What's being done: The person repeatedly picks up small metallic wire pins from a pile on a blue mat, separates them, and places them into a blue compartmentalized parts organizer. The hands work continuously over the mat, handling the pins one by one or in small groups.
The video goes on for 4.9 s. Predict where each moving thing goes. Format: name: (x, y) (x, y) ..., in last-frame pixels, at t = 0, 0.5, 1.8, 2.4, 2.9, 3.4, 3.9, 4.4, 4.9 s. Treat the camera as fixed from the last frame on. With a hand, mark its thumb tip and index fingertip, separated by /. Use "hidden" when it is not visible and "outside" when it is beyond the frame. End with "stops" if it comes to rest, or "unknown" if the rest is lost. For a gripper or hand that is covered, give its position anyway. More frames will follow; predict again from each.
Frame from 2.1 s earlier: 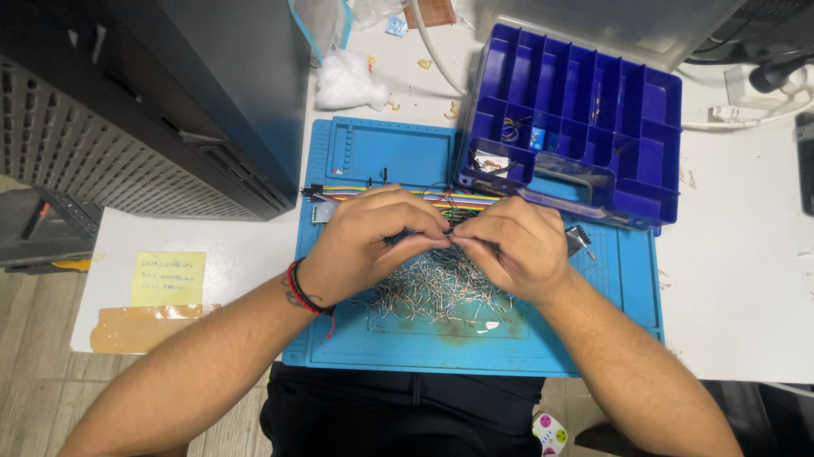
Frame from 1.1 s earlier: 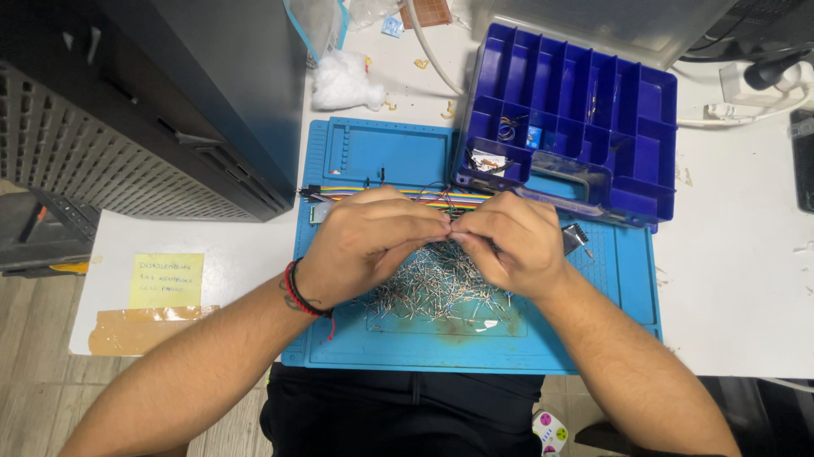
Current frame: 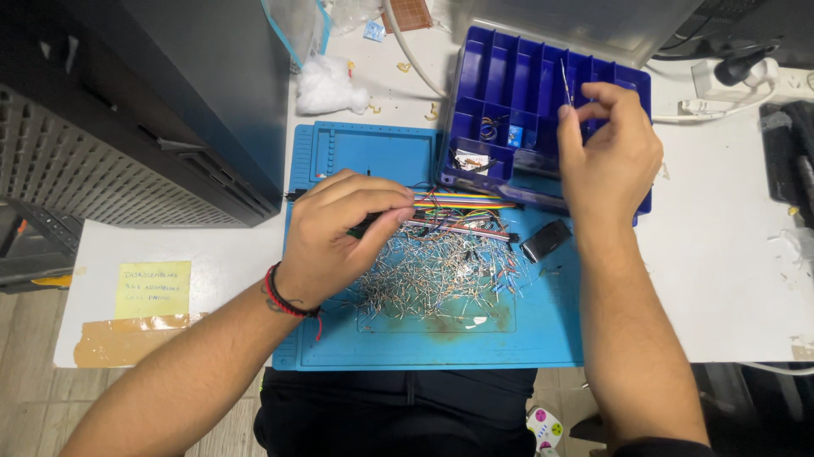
left hand: (410, 209)/(407, 208) (407, 218)/(415, 209) (421, 251)/(412, 251) (425, 236)/(433, 232) (424, 234)/(432, 226) (426, 237)/(432, 231) (425, 241)/(428, 239) (424, 239)/(430, 234) (421, 233)/(427, 230)
right hand: (571, 109)/(590, 92) (560, 118)/(574, 99) (433, 241)/(431, 240) (438, 236)/(443, 236) (438, 226)/(437, 229) (435, 237)/(439, 235) (436, 244)/(437, 248) (436, 236)/(439, 239) (439, 229)/(444, 228)

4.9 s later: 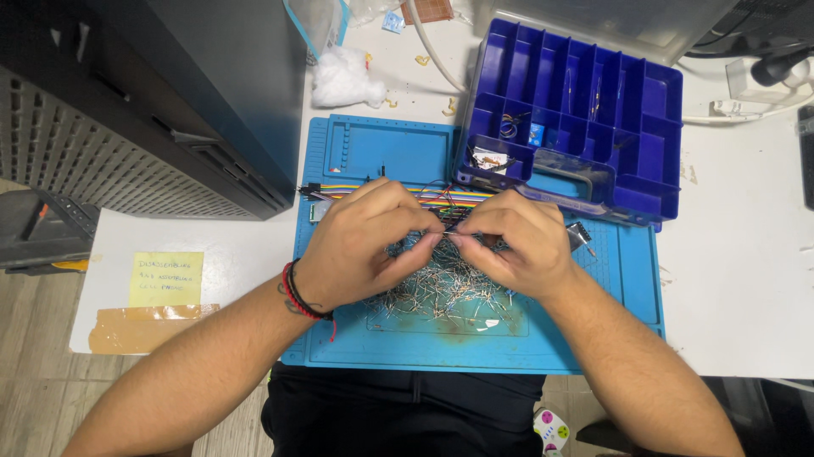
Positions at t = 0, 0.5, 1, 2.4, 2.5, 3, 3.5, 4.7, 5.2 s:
right hand: (454, 229)/(459, 229) (460, 233)/(460, 235) (455, 235)/(457, 241) (445, 245)/(453, 234) (455, 236)/(460, 222) stops

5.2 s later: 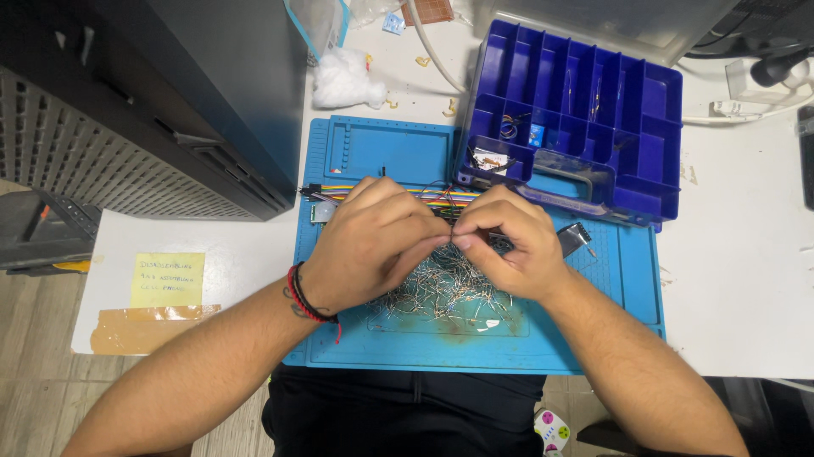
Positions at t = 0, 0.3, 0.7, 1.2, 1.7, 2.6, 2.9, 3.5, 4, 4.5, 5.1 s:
small resistor with wire leads: (453, 236) (453, 235) (454, 234) (453, 234) (451, 233) (452, 236) (451, 235) (448, 234) (454, 228) (601, 97) (570, 93)
left hand: (444, 236)/(450, 231) (444, 239)/(452, 233) (445, 239)/(452, 230) (445, 238)/(455, 231) (442, 237)/(454, 229) (441, 239)/(445, 235) (441, 241)/(445, 237) (438, 234)/(441, 233) (436, 226)/(447, 221) (442, 226)/(442, 205) (424, 220)/(435, 211)
right hand: (458, 234)/(456, 235) (456, 231)/(458, 231) (457, 232)/(458, 231) (455, 230)/(458, 231) (454, 230)/(456, 228) (453, 230)/(457, 231) (454, 230)/(458, 233) (448, 233)/(452, 231) (455, 224)/(456, 225) (614, 117)/(622, 128) (581, 132)/(609, 137)

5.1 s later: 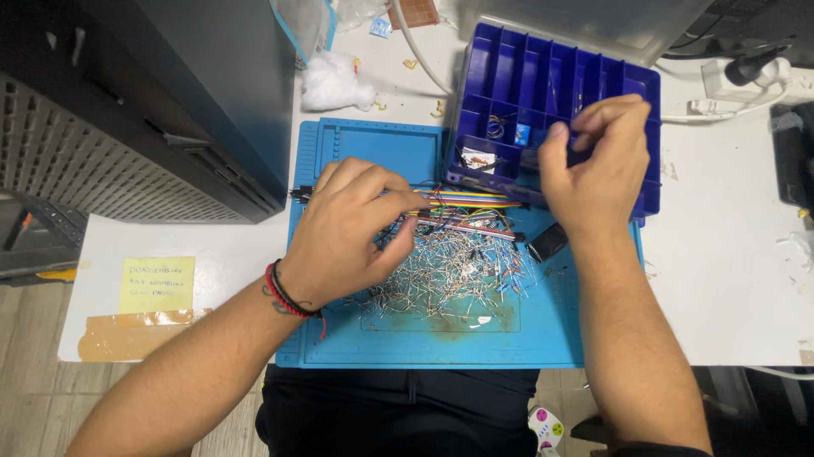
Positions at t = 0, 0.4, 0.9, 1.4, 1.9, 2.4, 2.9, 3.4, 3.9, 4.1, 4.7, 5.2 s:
small resistor with wire leads: hidden hidden hidden hidden (440, 227) (446, 224) (444, 225) (466, 222) (445, 232) (445, 230) (443, 227) (440, 225)
left hand: (414, 217)/(424, 207) (438, 273)/(437, 253) (440, 258)/(428, 254) (438, 266)/(423, 262) (432, 232)/(431, 229) (435, 232)/(437, 219) (434, 231)/(440, 221) (437, 245)/(436, 222) (437, 237)/(439, 231) (435, 231)/(439, 228) (429, 227)/(432, 220) (436, 235)/(435, 214)
right hand: (564, 128)/(591, 132) (537, 194)/(531, 223) (516, 186)/(506, 219) (506, 188)/(489, 219) (437, 244)/(437, 221) (450, 220)/(451, 220) (447, 222)/(449, 222) (464, 219)/(470, 219) (446, 230)/(450, 233) (449, 231)/(452, 230) (445, 234)/(450, 221) (443, 225)/(443, 221)

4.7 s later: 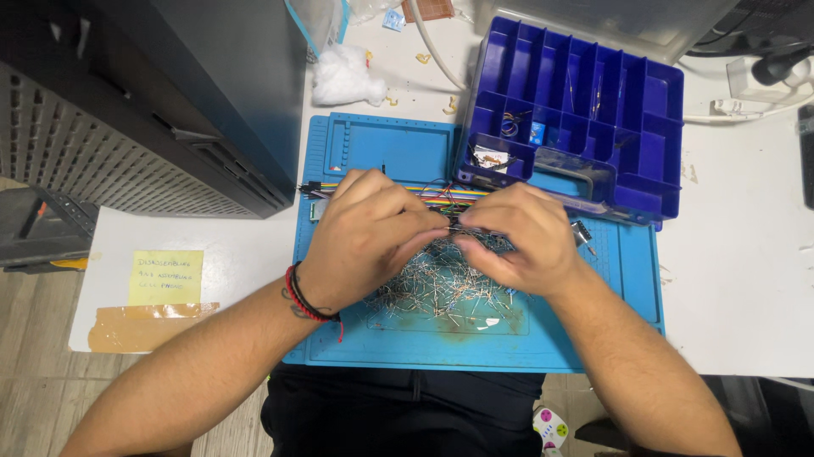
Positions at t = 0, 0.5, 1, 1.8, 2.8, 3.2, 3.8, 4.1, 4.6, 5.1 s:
left hand: (440, 228)/(443, 221) (447, 237)/(447, 215) (441, 230)/(447, 230) (434, 218)/(429, 219) (437, 267)/(416, 253) (424, 243)/(414, 245) (435, 228)/(435, 226) (438, 235)/(440, 232) (438, 232)/(443, 232) (430, 222)/(435, 221)
right hand: (456, 236)/(461, 223) (454, 227)/(454, 222) (459, 233)/(461, 229) (469, 211)/(475, 206) (555, 142)/(550, 140) (492, 182)/(493, 179) (451, 231)/(451, 204) (448, 234)/(449, 231) (453, 233)/(456, 234) (462, 238)/(473, 222)

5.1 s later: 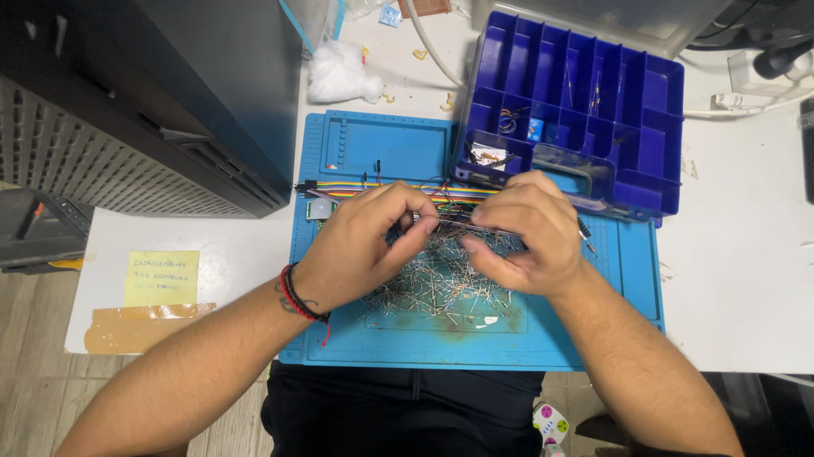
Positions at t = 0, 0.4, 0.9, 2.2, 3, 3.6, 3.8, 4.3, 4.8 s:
small resistor with wire leads: (443, 221) (449, 225) (451, 226) (454, 231) (452, 226) (448, 227) (448, 228) (595, 99) (678, 75)
left hand: (427, 222)/(433, 221) (435, 226)/(444, 220) (446, 239)/(447, 223) (443, 235)/(452, 220) (439, 225)/(448, 227) (443, 229)/(438, 221) (442, 230)/(438, 233) (437, 223)/(424, 223) (446, 236)/(434, 230)
right hand: (460, 238)/(471, 222) (453, 224)/(456, 224) (454, 223)/(458, 221) (453, 229)/(458, 226) (457, 226)/(460, 223) (454, 226)/(454, 221) (455, 227)/(455, 223) (600, 116)/(603, 100) (679, 90)/(684, 77)

